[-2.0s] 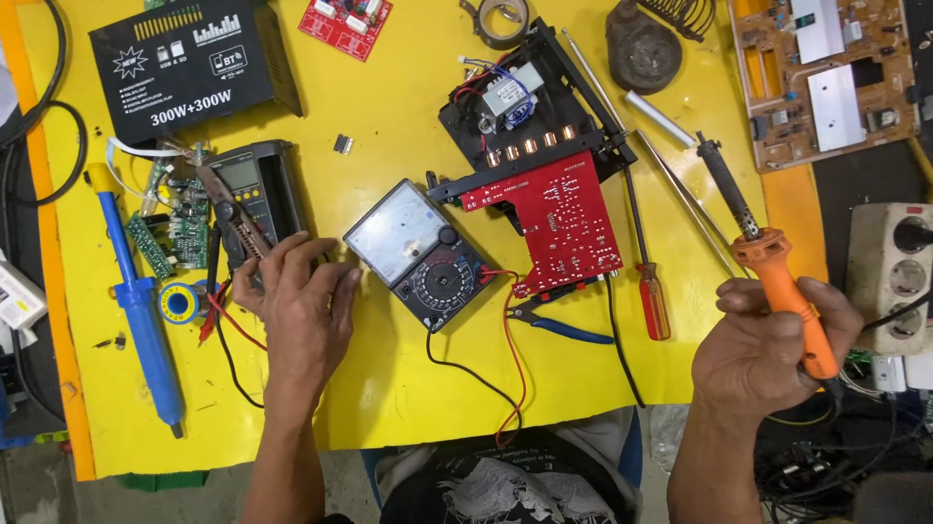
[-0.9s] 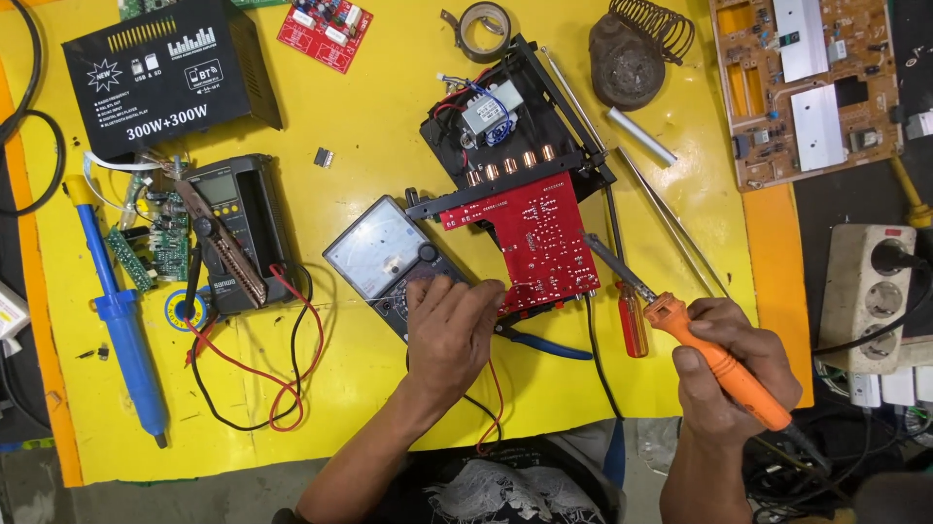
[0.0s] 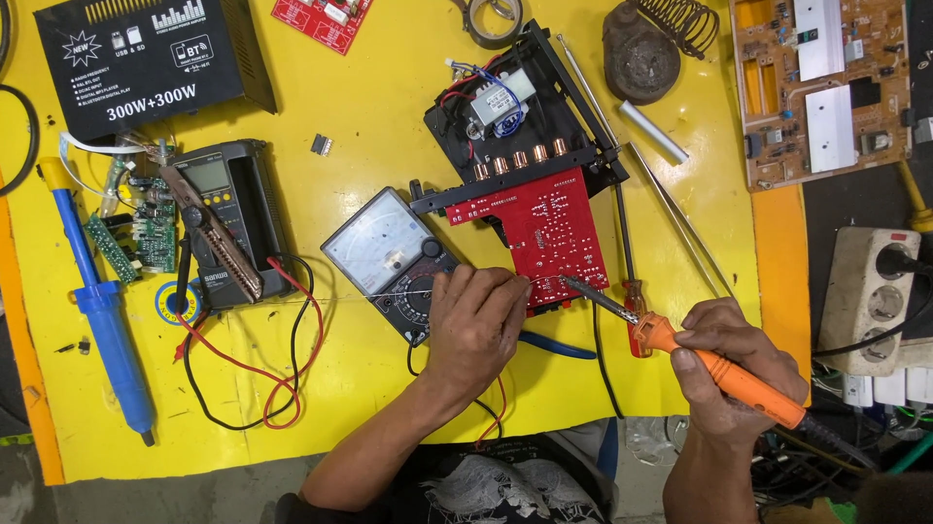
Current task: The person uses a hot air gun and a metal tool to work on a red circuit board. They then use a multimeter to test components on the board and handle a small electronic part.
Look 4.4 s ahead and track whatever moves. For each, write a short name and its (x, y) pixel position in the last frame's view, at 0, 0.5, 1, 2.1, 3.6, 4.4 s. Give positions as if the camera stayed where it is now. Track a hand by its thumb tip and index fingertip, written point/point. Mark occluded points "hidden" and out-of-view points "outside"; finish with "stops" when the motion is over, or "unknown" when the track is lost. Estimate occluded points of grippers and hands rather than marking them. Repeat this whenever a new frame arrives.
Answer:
orange soldering iron: (694, 357) (694, 354) (686, 358) (768, 393) (640, 352) (713, 340)
blue and yellow desoldering pump: (99, 301) (99, 301) (99, 301) (99, 301) (521, 394) (390, 300)
thin solder wire: (401, 293) (402, 294) (404, 298) (365, 303) stops
left hand: (529, 286)/(522, 278) (531, 288)/(527, 276) (536, 292)/(532, 280) (547, 365)/(570, 341) (510, 374)/(502, 379) (416, 316)/(415, 248)
right hand: (681, 349)/(692, 334) (678, 345)/(692, 334) (668, 350)/(686, 339) (786, 420)/(796, 388) (672, 414)/(626, 339) (703, 332)/(705, 309)

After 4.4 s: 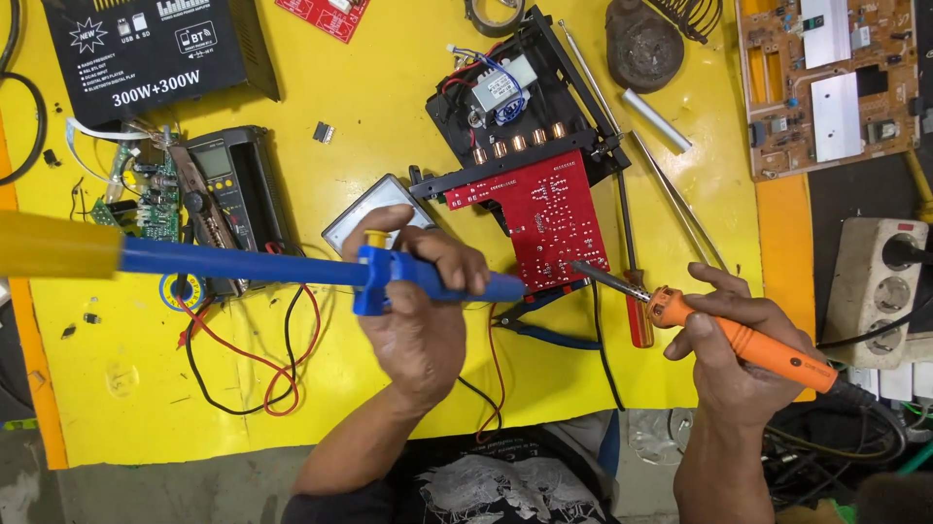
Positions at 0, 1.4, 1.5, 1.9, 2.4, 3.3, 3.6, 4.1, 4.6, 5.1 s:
orange soldering iron: (707, 323) (697, 327) (698, 328) (717, 344) (807, 253) (742, 76) stops
blue and yellow desoldering pump: (382, 279) (427, 268) (428, 269) (385, 292) (197, 306) (84, 291) stops
tiny electronic component: hidden hidden hidden hidden hidden hidden hidden hidden (541, 381) (569, 362)
left hand: (403, 289)/(406, 225) (400, 304)/(433, 214) (403, 305)/(436, 215) (351, 337)/(398, 251) (221, 296)/(177, 275) (92, 299)/(29, 299) (98, 299)/(37, 296) (324, 331)/(312, 309) (537, 388)/(535, 380) (562, 375)/(556, 369)
right hand: (699, 318)/(702, 296) (688, 319)/(688, 302) (686, 320)/(686, 302) (720, 344)/(719, 327) (819, 250)/(820, 229) (716, 121)/(724, 95) (534, 267)/(542, 262) (440, 288)/(447, 286) (541, 384)/(554, 378) (575, 372)/(575, 363)

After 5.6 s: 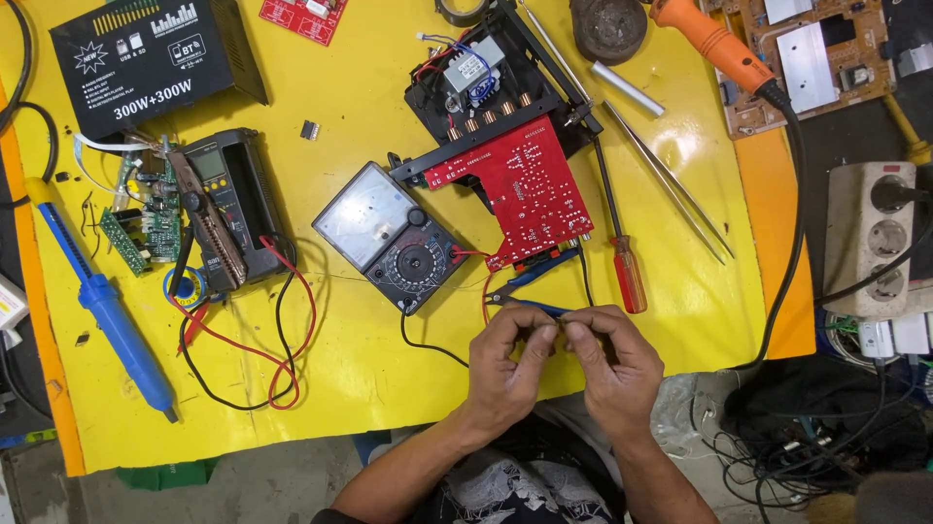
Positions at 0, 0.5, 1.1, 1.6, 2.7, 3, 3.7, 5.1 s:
long metal tweezers: (669, 180) (669, 180) (669, 239) (655, 415) (655, 413) (730, 344) (757, 310) (605, 286)
red amplifier circuit board: (531, 186) (531, 186) (531, 186) (531, 186) (531, 186) (532, 187) (508, 115) (499, 231)
tiny electronic component: (560, 320) (489, 285) (502, 295) (522, 312) (535, 311) (600, 256) (611, 223) (447, 278)
left hand: (550, 329)/(550, 328) (485, 292)/(489, 289) (497, 297)/(505, 296) (513, 318)/(512, 319) (514, 308)/(527, 309) (533, 288)/(534, 215) (475, 167)/(482, 124) (431, 309)/(407, 262)
right hand: (572, 327)/(568, 320) (681, 238)/(700, 220) (677, 316)/(671, 305) (574, 367)/(581, 361) (586, 368)/(585, 365) (665, 301)/(674, 288) (691, 271)/(700, 257) (504, 279)/(504, 266)

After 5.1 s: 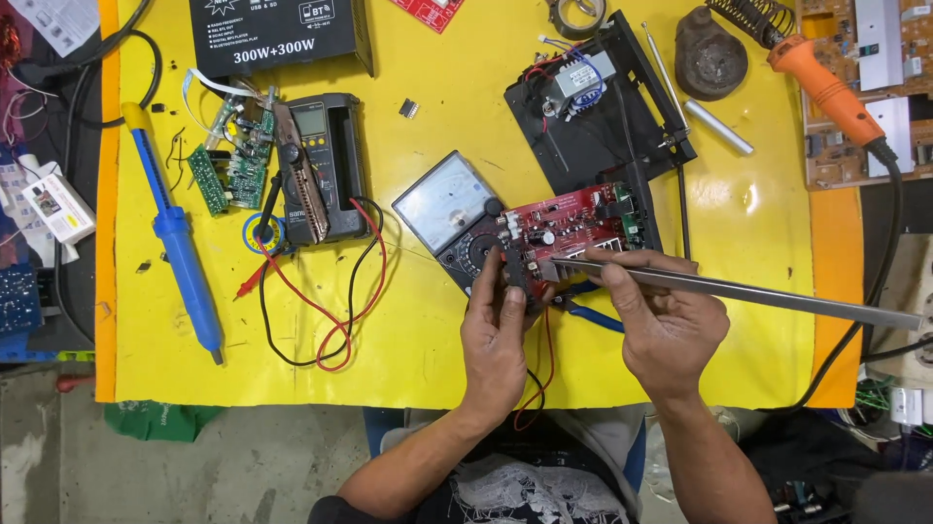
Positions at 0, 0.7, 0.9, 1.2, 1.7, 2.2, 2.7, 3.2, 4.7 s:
long metal tweezers: (726, 290) (659, 304) (656, 316) (650, 311) (641, 300) (635, 300) (636, 311) (649, 314) (701, 296)
tiny electronic component: (553, 262) (527, 258) (533, 260) (536, 261) (535, 262) (533, 260) (531, 262) (535, 266) (537, 291)
left hand: (516, 292)/(495, 245) (516, 298)/(505, 255) (516, 300)/(506, 256) (516, 300)/(506, 263) (515, 301)/(506, 264) (514, 301)/(506, 265) (513, 303)/(506, 267) (513, 305)/(506, 268) (542, 309)/(535, 285)
right hand: (612, 271)/(614, 259) (560, 268)/(566, 258) (560, 273)/(564, 261) (551, 280)/(563, 257) (549, 274)/(557, 254) (543, 275)/(551, 255) (546, 280)/(554, 258) (550, 285)/(561, 260) (592, 289)/(597, 284)

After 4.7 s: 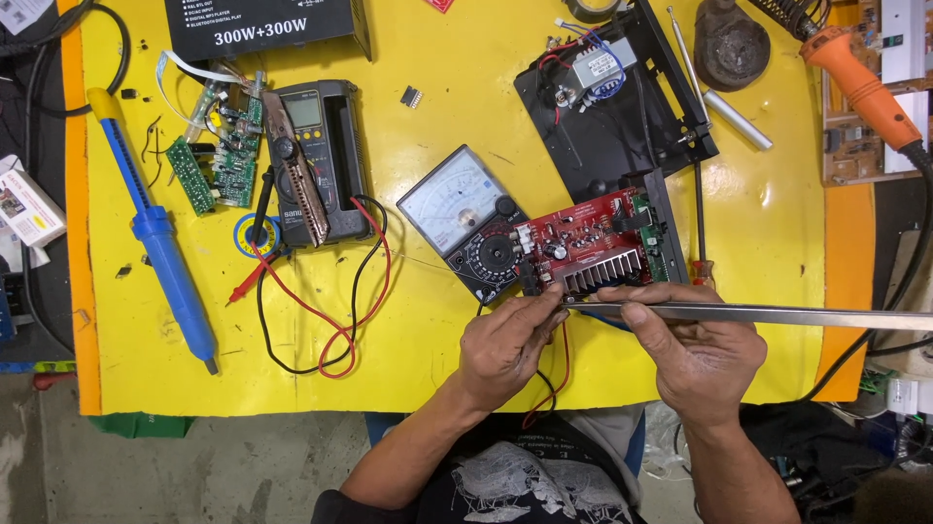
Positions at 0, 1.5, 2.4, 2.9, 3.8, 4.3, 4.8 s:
long metal tweezers: (744, 314) (669, 303) (651, 312) (648, 308) (654, 310) (658, 316) (661, 320)
tiny electronic component: (563, 304) (552, 266) (546, 262) stops
left hand: (563, 318)/(559, 296) (555, 328)/(516, 269) (553, 327)/(516, 269) (554, 329)/(516, 271) (548, 319)/(511, 270) (546, 316)/(505, 256) (545, 316)/(510, 255)
right hand: (623, 304)/(627, 297) (572, 277)/(578, 259) (561, 279)/(570, 261) (560, 278)/(570, 261) (558, 278)/(571, 257) (560, 280)/(570, 268) (564, 281)/(573, 267)

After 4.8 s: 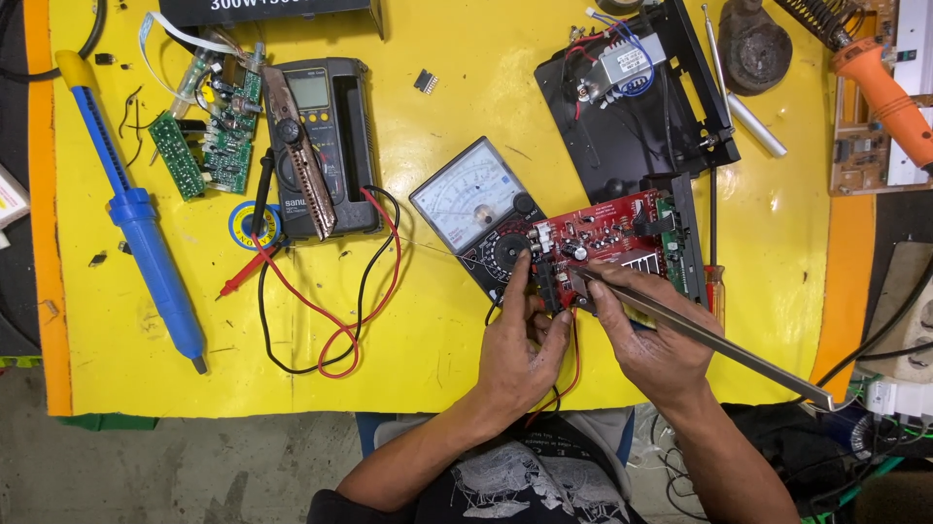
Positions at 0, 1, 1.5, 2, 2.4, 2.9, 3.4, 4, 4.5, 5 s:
long metal tweezers: (695, 332) (691, 343) (702, 334) (696, 339) (737, 358) (576, 299) (536, 322) (535, 311) (520, 314) (520, 314)
red amplifier circuit board: (608, 246) (606, 245) (608, 248) (606, 248) (609, 248) (616, 263) stops
left hand: (565, 321)/(528, 256) (562, 317)/(536, 256) (561, 319)/(534, 254) (563, 319)/(534, 256) (564, 320)/(533, 257) (566, 310)/(550, 277) (565, 313)/(546, 280) (565, 316)/(546, 283) (567, 317)/(550, 287) (568, 316)/(552, 290)
right hand: (592, 287)/(603, 273) (596, 287)/(594, 280) (598, 290)/(610, 278) (590, 292)/(607, 281) (617, 297)/(627, 286) (600, 323)/(599, 308) (562, 357)/(571, 339) (562, 354)/(570, 328) (563, 359)/(571, 349) (567, 354)/(580, 350)

